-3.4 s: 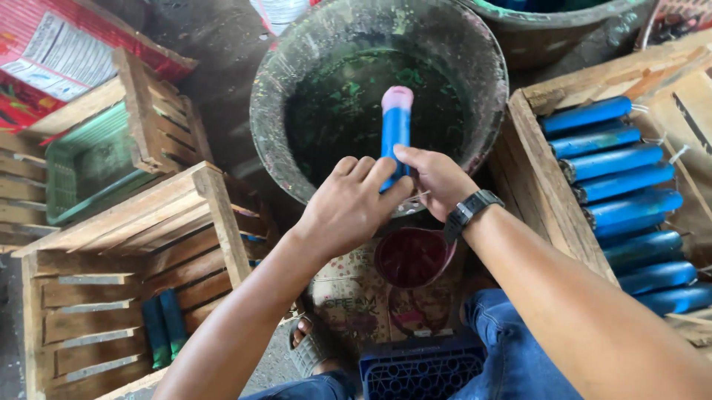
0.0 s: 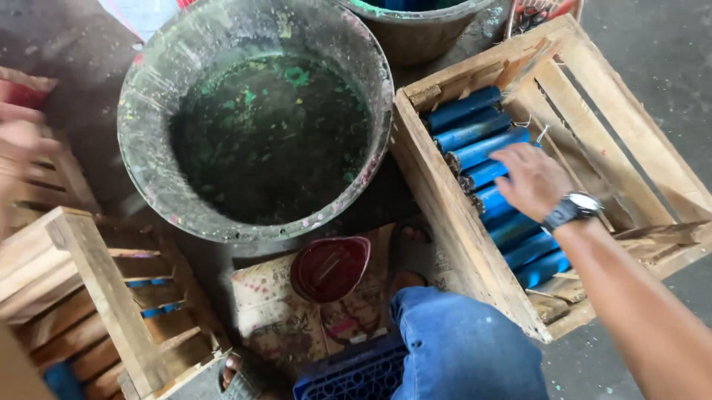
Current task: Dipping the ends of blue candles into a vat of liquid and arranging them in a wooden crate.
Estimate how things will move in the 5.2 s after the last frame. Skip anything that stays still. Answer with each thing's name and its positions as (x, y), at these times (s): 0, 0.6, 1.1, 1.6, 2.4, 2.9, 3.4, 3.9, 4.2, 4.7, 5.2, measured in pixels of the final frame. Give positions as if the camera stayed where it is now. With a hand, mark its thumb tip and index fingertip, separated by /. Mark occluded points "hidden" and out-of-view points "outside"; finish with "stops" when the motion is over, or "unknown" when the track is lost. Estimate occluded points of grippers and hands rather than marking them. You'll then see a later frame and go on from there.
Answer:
blue candle: (496, 169) (495, 161) (611, 117) (477, 114) (181, 259) (320, 273) (323, 269) stops
left hand: (55, 110)/(49, 88) (25, 131)/outside (7, 162)/outside (341, 230)/(315, 142) (199, 222)/(178, 200) (329, 278)/(318, 252) (329, 280)/(319, 249) (326, 279)/(311, 252) (326, 280)/(312, 256) stops
right hand: (499, 179)/(493, 156) (468, 182)/(465, 145) (639, 110)/(668, 99) (573, 65)/(549, 73) (388, 163)/(371, 148) (424, 203)/(424, 174) stops

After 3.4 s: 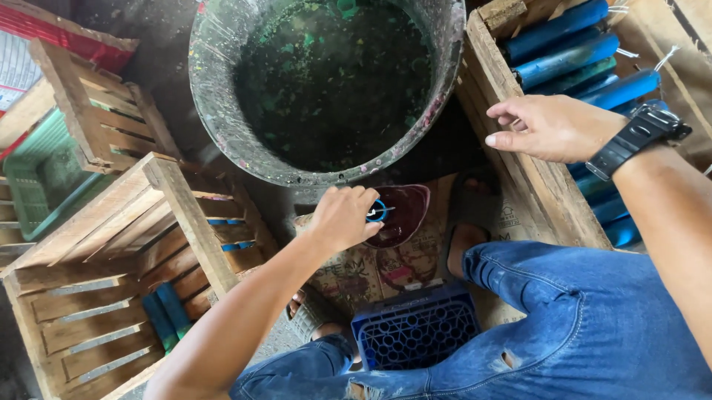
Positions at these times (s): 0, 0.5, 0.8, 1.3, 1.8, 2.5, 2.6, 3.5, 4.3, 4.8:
blue candle: (376, 211) (376, 202) (376, 205) (378, 205) (377, 205) (322, 111) (322, 111) (321, 114) (376, 196) (384, 200)
left hand: (382, 225)/(372, 195) (379, 219)/(364, 191) (378, 219)/(365, 195) (380, 219)/(367, 196) (381, 217)/(367, 197) (317, 110)/(294, 83) (321, 109)/(301, 89) (319, 112)/(302, 94) (385, 205)/(374, 177) (388, 213)/(382, 185)

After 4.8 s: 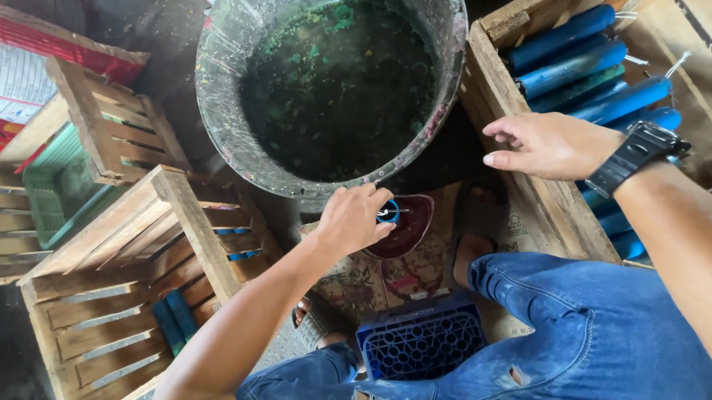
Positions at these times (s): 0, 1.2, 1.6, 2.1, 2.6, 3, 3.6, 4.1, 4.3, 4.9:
blue candle: (387, 212) (374, 206) (343, 125) (346, 131) (336, 127) (323, 149) (394, 210) (397, 211) (394, 208) (380, 209)
left hand: (391, 226)/(385, 196) (376, 214)/(367, 183) (339, 121)/(320, 98) (351, 136)/(340, 121) (332, 127)/(319, 105) (319, 152)/(302, 126) (400, 226)/(390, 199) (404, 225)/(393, 198) (398, 220)/(384, 193) (388, 221)/(365, 192)

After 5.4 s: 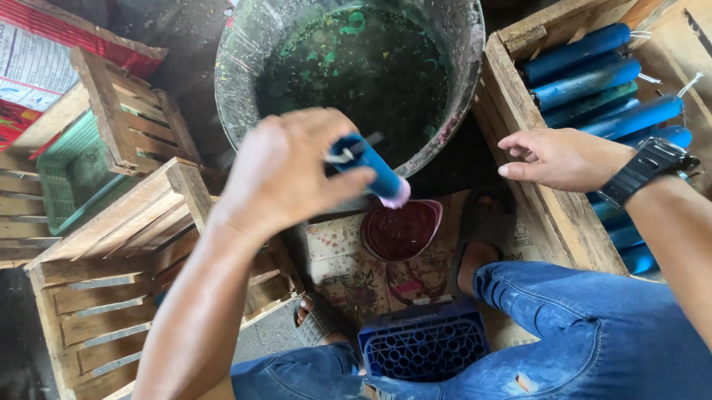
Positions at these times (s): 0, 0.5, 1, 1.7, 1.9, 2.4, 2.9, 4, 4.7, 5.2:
blue candle: (373, 170) (355, 140) (356, 141) (357, 128) (384, 167) (409, 213) (409, 209) (397, 205) (353, 136) (347, 130)
left hand: (374, 168)/(351, 151) (354, 134)/(339, 119) (359, 135)/(345, 124) (351, 124)/(328, 103) (386, 166)/(365, 138) (412, 226)/(399, 202) (413, 223)/(402, 198) (398, 211)/(384, 174) (355, 131)/(337, 117) (344, 123)/(331, 110)

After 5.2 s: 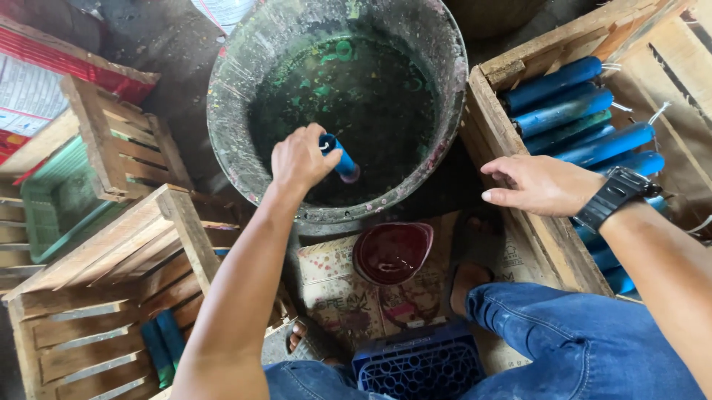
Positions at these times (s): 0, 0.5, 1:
blue candle: (338, 157) (332, 154) (382, 166)
left hand: (336, 151)/(323, 138) (329, 147)/(308, 128) (399, 179)/(376, 147)
right hand: (484, 196)/(484, 168) (487, 193)/(488, 165) (461, 184)/(447, 183)

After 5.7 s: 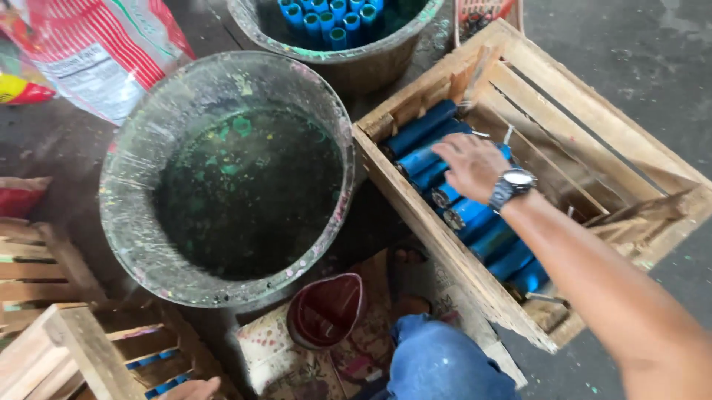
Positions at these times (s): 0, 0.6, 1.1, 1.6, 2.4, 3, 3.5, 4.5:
blue candle: (432, 153) (443, 132) (339, 176) (264, 292) (263, 369) (239, 373) (280, 336) (294, 312)
left hand: (207, 399)/(209, 389) outside/(200, 337) outside/(216, 349) (244, 389)/(202, 337) outside/(222, 374) (251, 386)/(218, 352) (285, 347)/(263, 315) (291, 327)/(275, 304)
right hand: (450, 172)/(433, 147) (437, 145)/(431, 116) (358, 139)/(347, 104) (294, 232)/(298, 231) (275, 366)/(247, 297) (303, 328)/(262, 281) (344, 317)/(319, 249) (377, 276)/(363, 233)

